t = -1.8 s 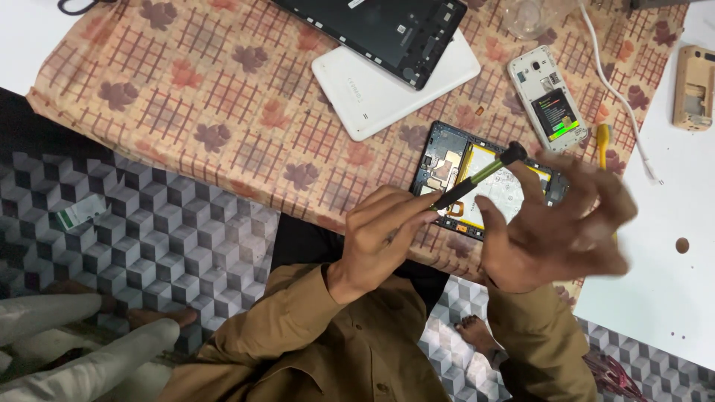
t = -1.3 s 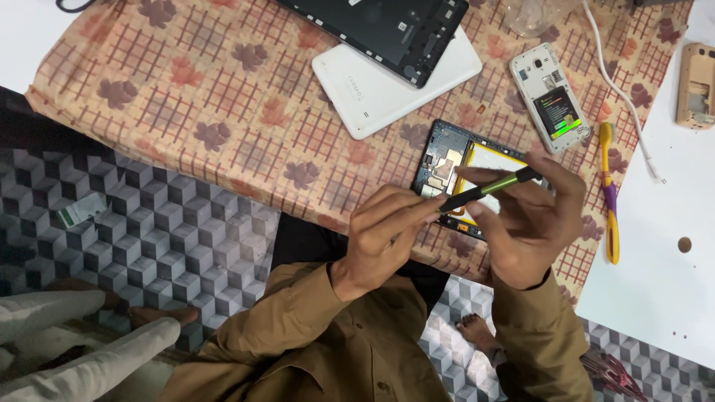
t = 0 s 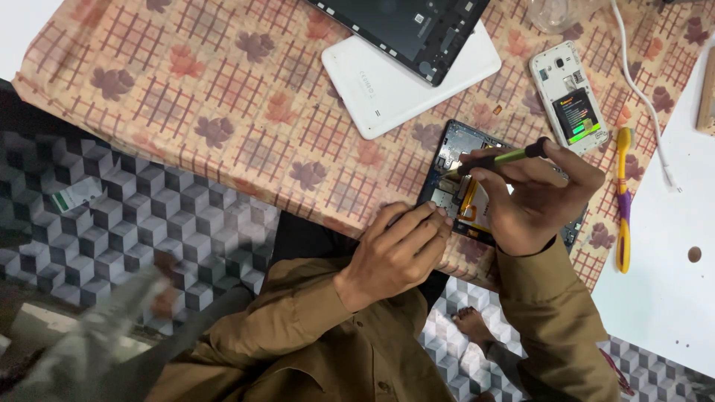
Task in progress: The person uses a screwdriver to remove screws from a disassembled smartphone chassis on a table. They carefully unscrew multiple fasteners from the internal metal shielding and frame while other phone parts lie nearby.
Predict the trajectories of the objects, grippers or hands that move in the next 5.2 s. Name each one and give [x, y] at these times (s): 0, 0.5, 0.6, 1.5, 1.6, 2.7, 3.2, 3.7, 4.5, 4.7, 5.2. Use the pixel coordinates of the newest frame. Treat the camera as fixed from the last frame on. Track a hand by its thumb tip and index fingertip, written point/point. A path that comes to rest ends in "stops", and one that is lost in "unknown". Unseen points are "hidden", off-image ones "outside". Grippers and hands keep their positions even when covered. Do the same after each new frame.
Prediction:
green and black precision screwdriver: [497, 159] [500, 164] [496, 163] [484, 169] [484, 171] [477, 171] [465, 177] [470, 174] [476, 168] stops
right hand: [481, 171]/[546, 152] [482, 175]/[548, 161] [481, 175]/[545, 158] [461, 181]/[528, 161] [469, 184]/[522, 163] [454, 178]/[514, 158] [468, 178]/[491, 168] [457, 182]/[501, 163] [458, 184]/[510, 164] [450, 171]/[517, 155] [444, 182]/[497, 160]

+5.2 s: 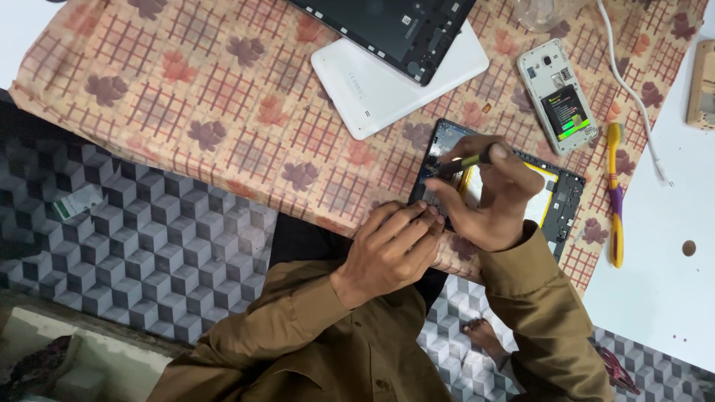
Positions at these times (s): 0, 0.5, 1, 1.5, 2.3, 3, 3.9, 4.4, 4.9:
right hand: [436, 180]/[485, 158] [449, 178]/[501, 153] [445, 173]/[505, 154] [446, 169]/[512, 152] [438, 176]/[502, 157] [453, 173]/[509, 157] [449, 171]/[510, 147] [447, 177]/[496, 161] [443, 172]/[510, 151]

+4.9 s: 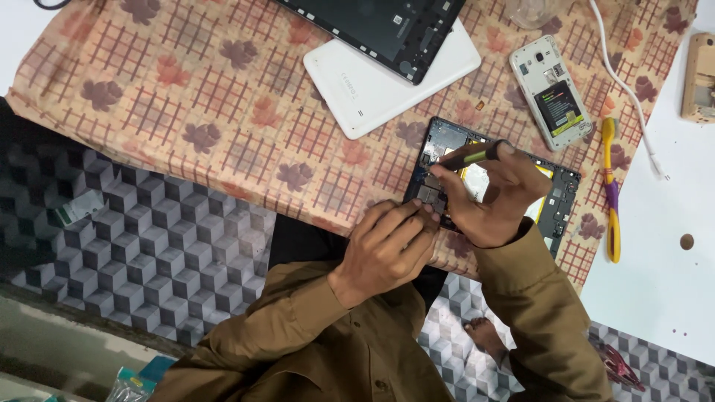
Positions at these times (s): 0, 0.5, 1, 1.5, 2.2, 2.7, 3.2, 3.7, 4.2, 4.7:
green and black precision screwdriver: [466, 160] [493, 151] [473, 158] [477, 141] [314, 49] [353, 66] [488, 131] [496, 140] [497, 139] [501, 148]
left hand: [428, 232]/[431, 220] [429, 233]/[431, 218] [426, 234]/[429, 218] [426, 230]/[428, 217] [426, 231]/[425, 222] [428, 231]/[423, 226] [426, 238]/[430, 218] [424, 185]/[417, 157] [407, 173]/[406, 164] [413, 177]/[412, 166]
right hand: [438, 171]/[503, 147] [464, 160]/[540, 143] [446, 173]/[513, 147] [446, 153]/[524, 125] [291, 58]/outside [332, 79]/[379, 31] [468, 138]/[543, 120] [477, 147]/[550, 129] [478, 146]/[549, 126] [478, 151]/[561, 136]

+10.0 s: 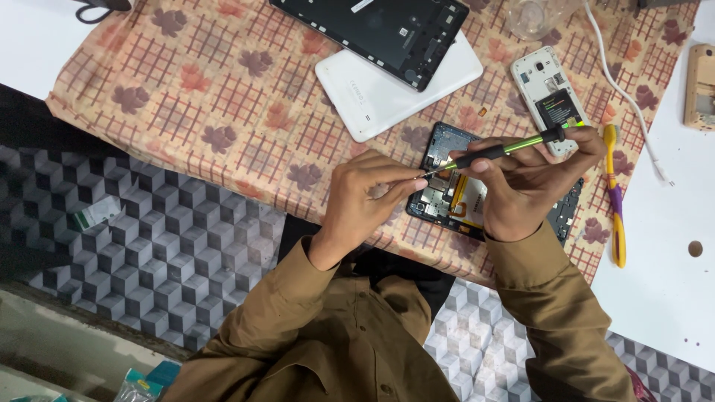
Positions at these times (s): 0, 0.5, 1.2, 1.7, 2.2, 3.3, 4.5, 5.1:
green and black precision screwdriver: [496, 151] [501, 151] [484, 151] [473, 154] [470, 152] [511, 191] [483, 191] [480, 189]
left hand: [422, 184]/[420, 173] [412, 186]/[409, 179] [382, 163]/[392, 150] [385, 160]/[386, 149] [383, 163]/[389, 150] [438, 241]/[440, 220] stops
right hand: [479, 156]/[553, 135] [483, 155]/[559, 137] [470, 160]/[534, 138] [456, 160]/[514, 140] [455, 158]/[510, 140] [498, 196]/[567, 187] [471, 201]/[511, 181] [457, 194]/[514, 177]

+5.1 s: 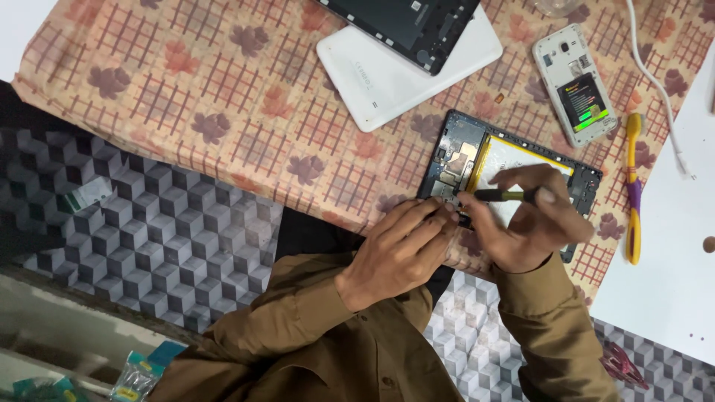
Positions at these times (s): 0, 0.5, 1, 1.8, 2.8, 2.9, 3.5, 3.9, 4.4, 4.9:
green and black precision screwdriver: [502, 194] [494, 192] [500, 176] [497, 195] [506, 190] [507, 188] [513, 190] stops
right hand: [473, 194]/[545, 189] [473, 200]/[522, 185] [472, 197]/[536, 165] [489, 201]/[541, 174] [477, 200]/[549, 181] [488, 199]/[551, 182] [479, 199]/[559, 181] [479, 196]/[567, 189] [486, 198]/[562, 181] [482, 194]/[581, 190]

